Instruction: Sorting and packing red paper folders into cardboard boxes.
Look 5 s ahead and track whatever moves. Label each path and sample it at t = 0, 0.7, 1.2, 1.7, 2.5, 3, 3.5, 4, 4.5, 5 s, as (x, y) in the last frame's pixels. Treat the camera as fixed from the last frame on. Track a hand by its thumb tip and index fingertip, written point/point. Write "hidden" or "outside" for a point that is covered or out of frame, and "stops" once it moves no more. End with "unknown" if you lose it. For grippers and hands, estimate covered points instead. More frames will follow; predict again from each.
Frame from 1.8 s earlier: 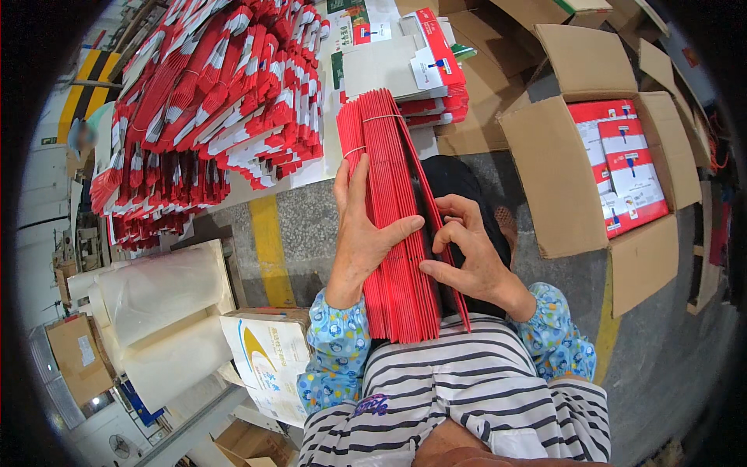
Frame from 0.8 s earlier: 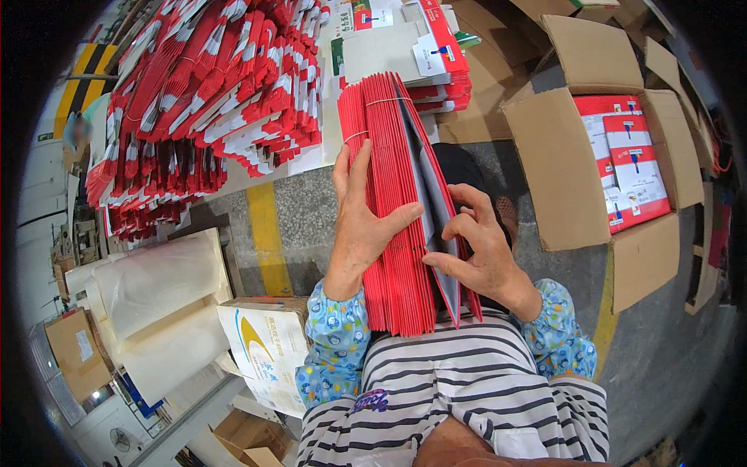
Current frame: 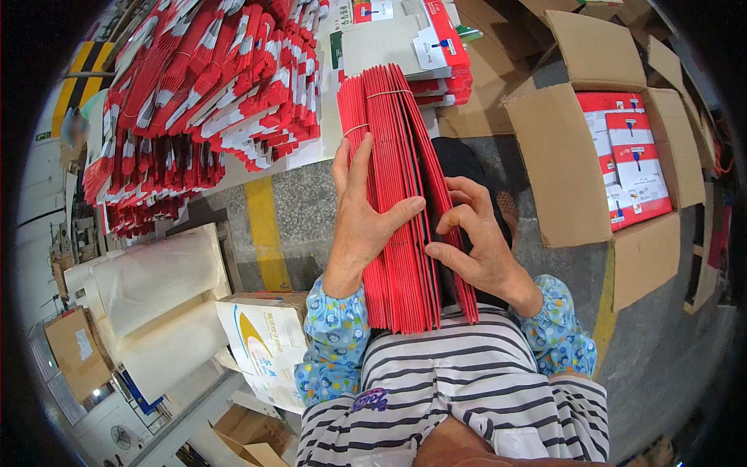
tied bundle of red and white paper folders: (414, 196) (416, 197) (416, 197) (418, 195) (413, 196) (424, 195) (427, 194) stops
left hand: (420, 207)/(367, 137) (417, 206)/(365, 138) (417, 206)/(367, 136) (423, 207)/(369, 135) (413, 207)/(363, 138) (415, 210)/(371, 138) (423, 208)/(379, 140) stops
right hand: (432, 253)/(444, 235) (447, 244)/(448, 233) (444, 245)/(446, 232) (433, 245)/(444, 229) (435, 252)/(449, 216) (465, 238)/(460, 203) (431, 251)/(441, 220) (459, 240)/(452, 224) (431, 245)/(444, 219) (428, 250)/(438, 221)

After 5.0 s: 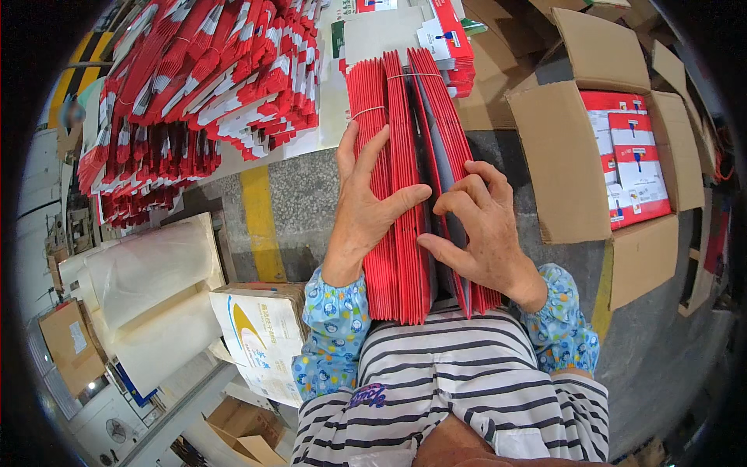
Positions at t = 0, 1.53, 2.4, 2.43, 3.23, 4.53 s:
right hand: (428, 242)/(440, 213) (447, 233)/(445, 213) (436, 236)/(450, 224) (434, 237)/(449, 224) (449, 234)/(444, 211) (448, 235)/(453, 221)

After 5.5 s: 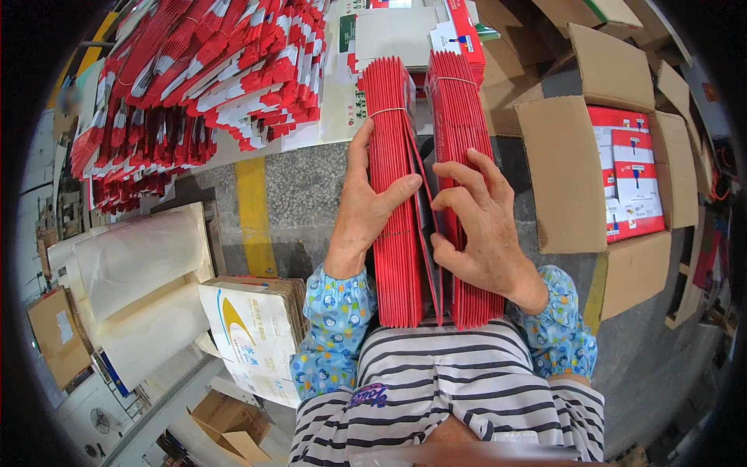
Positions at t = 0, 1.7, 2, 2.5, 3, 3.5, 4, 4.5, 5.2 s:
tied bundle of red and white paper folders: (465, 184) (487, 187) stops
left hand: (418, 180)/(372, 125) (396, 140)/(357, 99) (393, 128)/(355, 97) (370, 111)/(372, 107) (368, 126)/(390, 128) (364, 121)/(385, 120) (366, 143)/(366, 130) (403, 178)/(367, 131) (396, 177)/(367, 135)
right hand: (442, 238)/(445, 216) (406, 108)/(402, 99) (412, 113)/(406, 104) (421, 121)/(413, 112) (406, 121)/(397, 119) (405, 113)/(409, 106) (407, 139)/(408, 126) (404, 211)/(402, 165) (437, 206)/(427, 194)

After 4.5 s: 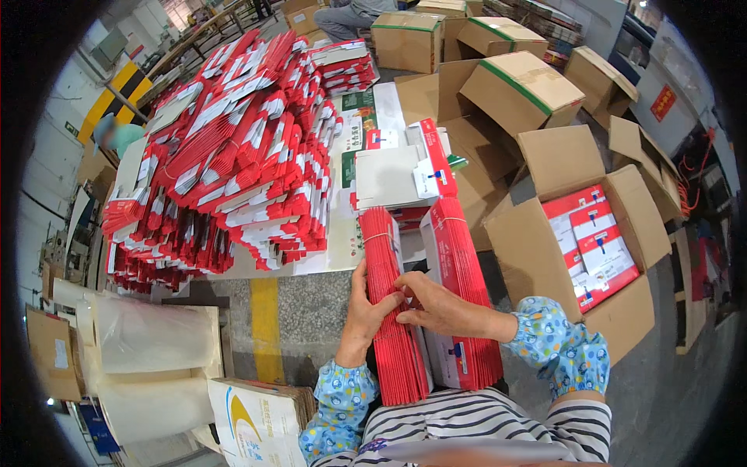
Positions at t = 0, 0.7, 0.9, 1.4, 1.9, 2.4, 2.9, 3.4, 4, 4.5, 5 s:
left hand: (399, 295)/(369, 260) (393, 294)/(369, 263) (396, 294)/(386, 273) (400, 292)/(388, 268) (393, 293)/(384, 270) (402, 293)/(389, 268) (403, 294)/(390, 269) (402, 293)/(389, 268) (401, 287)/(393, 266) stops
right hand: (401, 318)/(397, 285) (425, 313)/(416, 304) (418, 327)/(409, 308) (420, 320)/(405, 308) (421, 323)/(422, 310) (422, 328)/(418, 312) (423, 325)/(418, 314) (420, 328)/(423, 315) (419, 329)/(412, 314) stops

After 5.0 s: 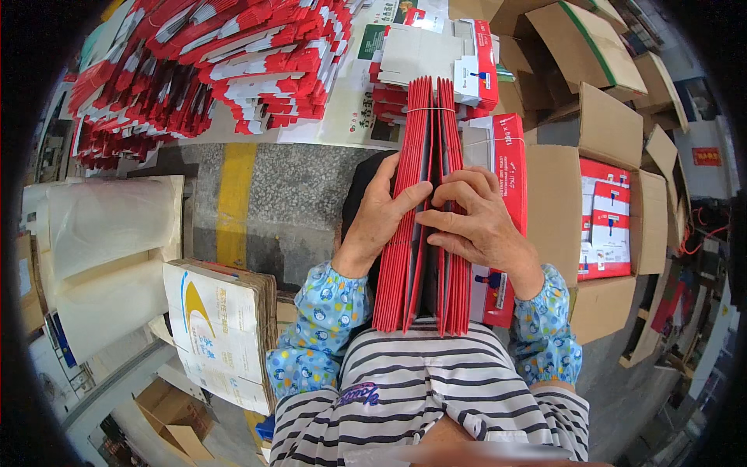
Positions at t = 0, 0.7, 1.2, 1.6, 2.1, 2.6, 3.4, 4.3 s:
tied bundle of red and white paper folders: (426, 205) (431, 206) (430, 205) (434, 205) (437, 205) stops

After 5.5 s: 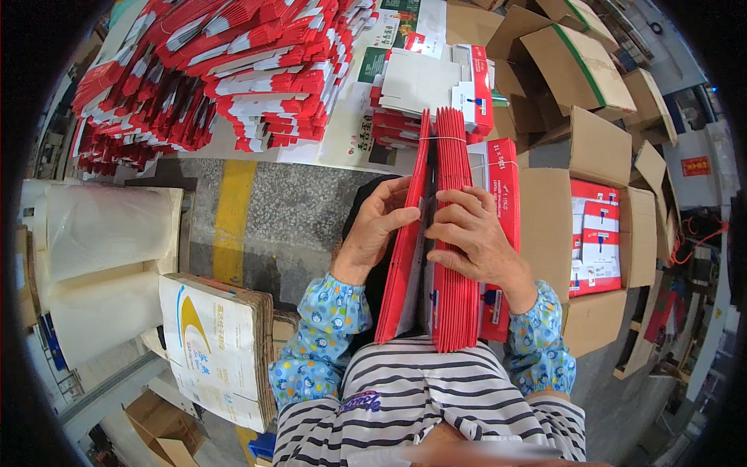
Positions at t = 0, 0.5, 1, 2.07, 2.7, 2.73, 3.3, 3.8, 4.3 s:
tied bundle of red and white paper folders: (502, 231) (502, 231) (502, 231) (488, 235) (480, 236) (484, 232) (476, 168) (430, 222) (410, 211)
tied bundle of red and white paper folders: (440, 229) (440, 229) (443, 229) (431, 229) (368, 229) (364, 227) (407, 268) (371, 294) (359, 293)
left hand: (416, 211)/(413, 181) (423, 211)/(417, 180) (426, 210)/(421, 180) (462, 233)/(461, 193) (357, 224)/(341, 200) (350, 223)/(336, 198) (335, 222)/(347, 211) (304, 214)/(332, 212) (318, 231)/(320, 220)
right hand: (428, 259)/(434, 238) (429, 260)/(435, 239) (427, 263)/(428, 238) (497, 217)/(526, 189) (496, 242)/(504, 221) (509, 240)/(517, 215) (628, 149)/(646, 110) (511, 215)/(522, 215) (484, 239)/(492, 216)

